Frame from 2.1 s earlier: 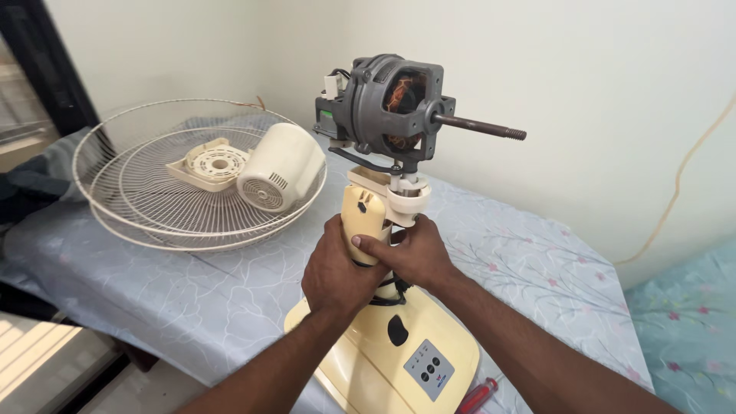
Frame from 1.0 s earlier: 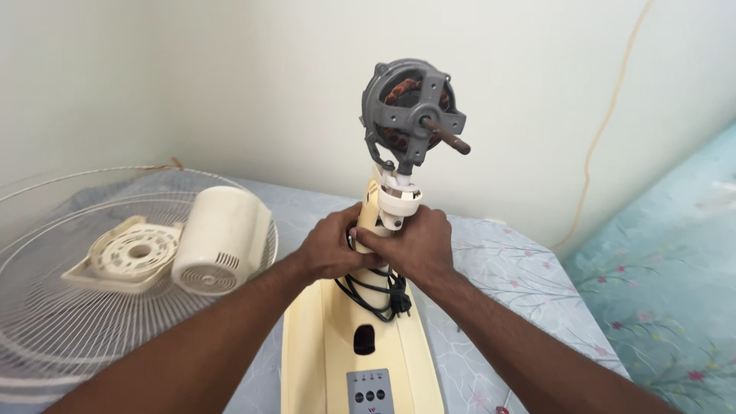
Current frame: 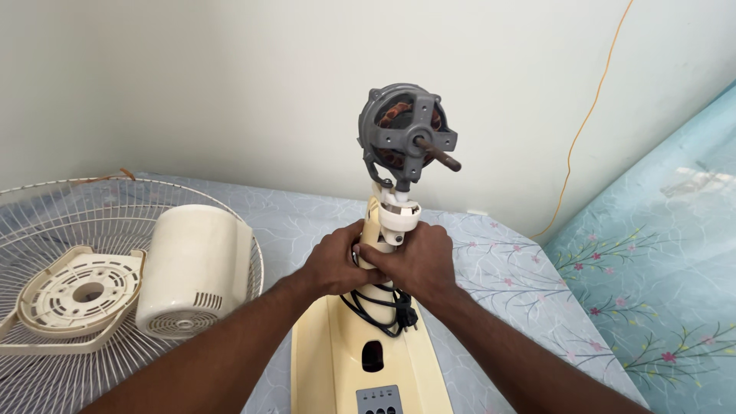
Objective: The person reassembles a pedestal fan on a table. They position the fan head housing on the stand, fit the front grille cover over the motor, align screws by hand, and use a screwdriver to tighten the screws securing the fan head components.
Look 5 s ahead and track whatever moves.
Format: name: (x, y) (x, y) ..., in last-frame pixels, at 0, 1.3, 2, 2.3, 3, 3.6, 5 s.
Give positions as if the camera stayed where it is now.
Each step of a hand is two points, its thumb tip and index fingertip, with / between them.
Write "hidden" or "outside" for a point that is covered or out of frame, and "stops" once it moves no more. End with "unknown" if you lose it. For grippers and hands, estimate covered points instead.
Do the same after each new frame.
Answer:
cream fan stand with motor: (379, 265) (377, 259) (383, 258) (382, 255) (374, 255) (366, 255) (379, 250)
left hand: (386, 282)/(378, 235) (385, 271)/(378, 220) (382, 272)/(380, 223) (384, 272)/(378, 222) (378, 271)/(374, 219) (365, 271)/(355, 218) (317, 254)/(312, 235)
right hand: (360, 252)/(386, 244) (357, 249)/(384, 241) (364, 246)/(392, 246) (364, 245)/(393, 248) (359, 245)/(388, 238) (352, 245)/(383, 234) (365, 248)/(402, 239)

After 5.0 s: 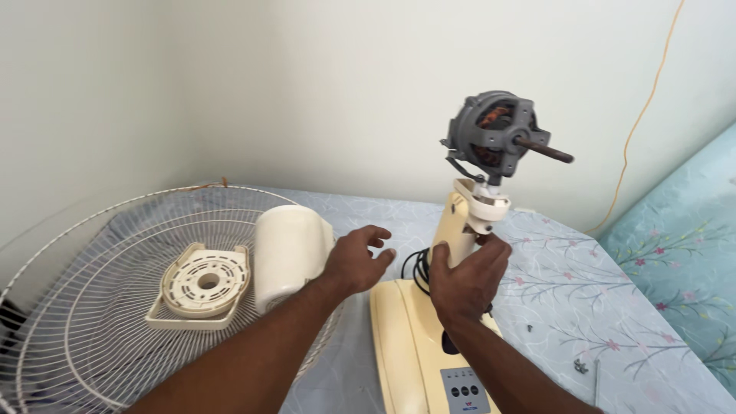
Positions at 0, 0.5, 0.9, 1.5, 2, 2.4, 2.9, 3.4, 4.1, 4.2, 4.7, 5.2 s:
round motor front cover with handle: (206, 282) (206, 282) (206, 282) (201, 279) (179, 267) (186, 260) (217, 234) (296, 230) (398, 197) (412, 192) (458, 198) (454, 201)
left hand: (393, 253)/(385, 236) (312, 228)/(315, 220) (218, 256)/(220, 246) (181, 317)/(197, 293) (172, 296)/(159, 255) (171, 266)/(159, 246) (195, 238)/(187, 216) (269, 234)/(263, 222) (359, 195)/(346, 187) (371, 186)/(361, 178) (406, 193)/(388, 182) (403, 196)/(390, 186)
right hand: (443, 246)/(479, 236) (323, 240)/(334, 223) (235, 279)/(240, 257) (244, 321)/(236, 304) (224, 259)/(221, 242) (223, 205)/(231, 194) (254, 218)/(269, 205) (338, 221)/(347, 207) (437, 189)/(451, 165) (460, 186)/(481, 160) (499, 184)/(514, 163) (495, 188)/(506, 167)

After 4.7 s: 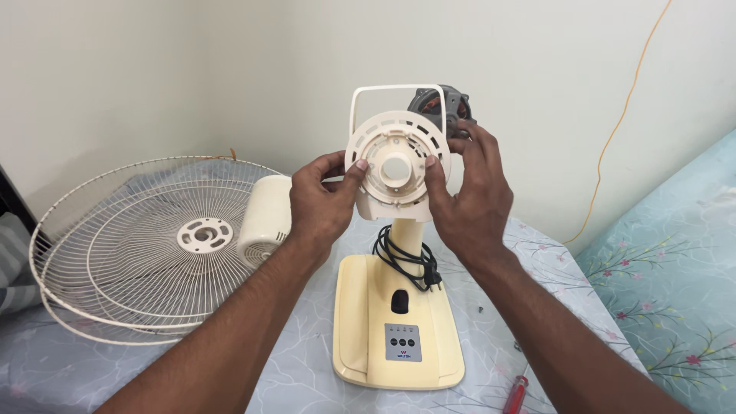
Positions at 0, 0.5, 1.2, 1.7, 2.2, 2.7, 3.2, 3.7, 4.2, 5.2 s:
round motor front cover with handle: (397, 166) (395, 169) (390, 179) (387, 185) (388, 169) (426, 152) (466, 145) (460, 147) (457, 141) (446, 127)
left hand: (363, 163)/(354, 157) (362, 167)/(358, 161) (363, 177)/(361, 170) (357, 183)/(354, 177) (357, 163)/(353, 155) (388, 147)/(379, 139) (432, 145)/(411, 137) (426, 146)/(407, 137) (424, 139)/(406, 133) (417, 124)/(400, 119)
right hand: (430, 159)/(446, 144) (428, 162)/(440, 147) (420, 174)/(435, 160) (418, 181)/(431, 166) (425, 170)/(438, 156) (468, 145)/(479, 133) (508, 139)/(515, 126) (498, 142)/(503, 129) (492, 135)/(499, 125) (479, 125)/(486, 116)

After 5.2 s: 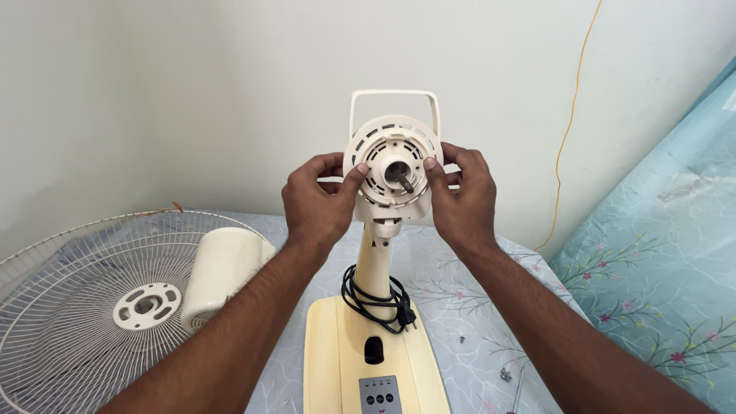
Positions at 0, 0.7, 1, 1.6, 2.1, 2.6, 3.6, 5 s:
left hand: (364, 168)/(347, 162) (366, 166)/(355, 157) (367, 164)/(352, 155) (366, 167)/(345, 151) (366, 165)/(346, 144) (370, 171)/(343, 149) (379, 262)/(350, 246) (365, 289)/(363, 289)
right hand: (429, 162)/(436, 150) (429, 161)/(434, 150) (430, 162)/(433, 153) (431, 162)/(435, 153) (430, 160)/(433, 154) (432, 165)/(439, 160) (449, 257)/(448, 250) (435, 298)/(433, 299)

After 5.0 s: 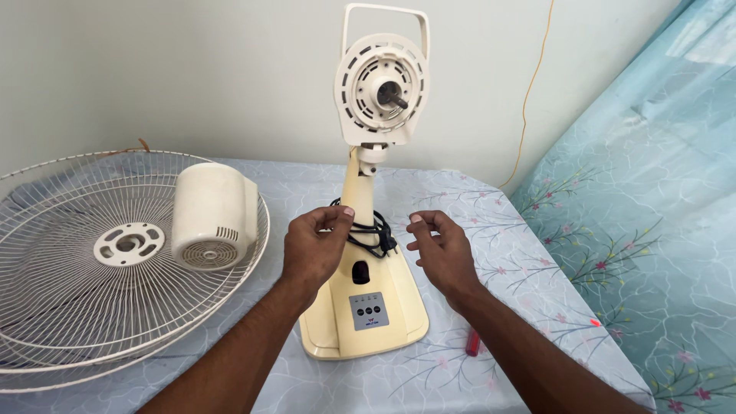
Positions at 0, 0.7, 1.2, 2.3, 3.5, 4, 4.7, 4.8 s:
small metal screw: hidden hidden hidden hidden (462, 296) (463, 288) (446, 247) (437, 243)
left hand: (351, 212)/(347, 215) (334, 253)/(335, 256) (349, 250)/(351, 254) (473, 277)/(465, 272) (461, 302)/(459, 295) (463, 294)/(461, 286) (448, 250)/(442, 247) (439, 244)/(434, 242)
right hand: (414, 219)/(411, 222) (396, 252)/(396, 254) (402, 256)/(402, 258) (499, 281)/(499, 279) (467, 300)/(467, 297) (469, 286)/(471, 285) (451, 243)/(447, 250) (443, 239)/(439, 244)

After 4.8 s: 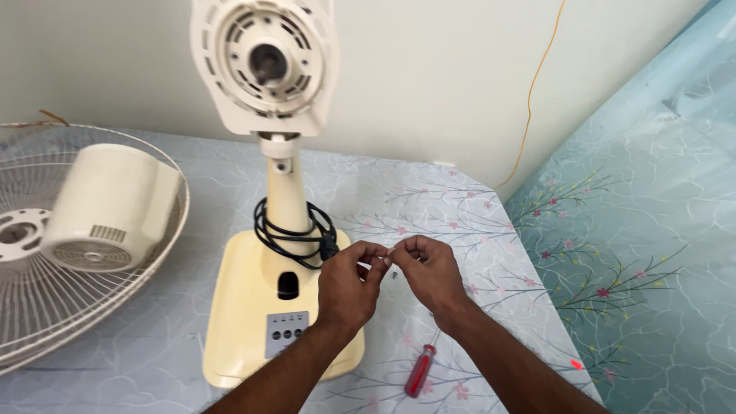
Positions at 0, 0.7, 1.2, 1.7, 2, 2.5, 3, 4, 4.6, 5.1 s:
round motor front cover with handle: (266, 60) (266, 60) (266, 60) (266, 60) (266, 60) (266, 33) (272, 33) (288, 42) (293, 42) (297, 44)
small metal screw: (388, 258) (316, 213) (282, 169) (272, 122) (280, 91) (288, 2) outside (275, 5) outside outside
left hand: (388, 261)/(384, 256) (315, 220)/(313, 224) (279, 177)/(280, 178) (267, 131)/(273, 127) (265, 106)/(277, 97) (227, 31)/outside (244, 19)/outside (273, 12)/outside (272, 14)/outside (273, 18)/outside
right hand: (395, 253)/(391, 259) (320, 218)/(321, 217) (282, 179)/(287, 174) (270, 132)/(279, 125) (285, 94)/(294, 96) (294, 10)/(304, 17) (282, 11)/(293, 18) (283, 11)/(292, 26) (276, 6)/(295, 25) (281, 6)/(307, 24)

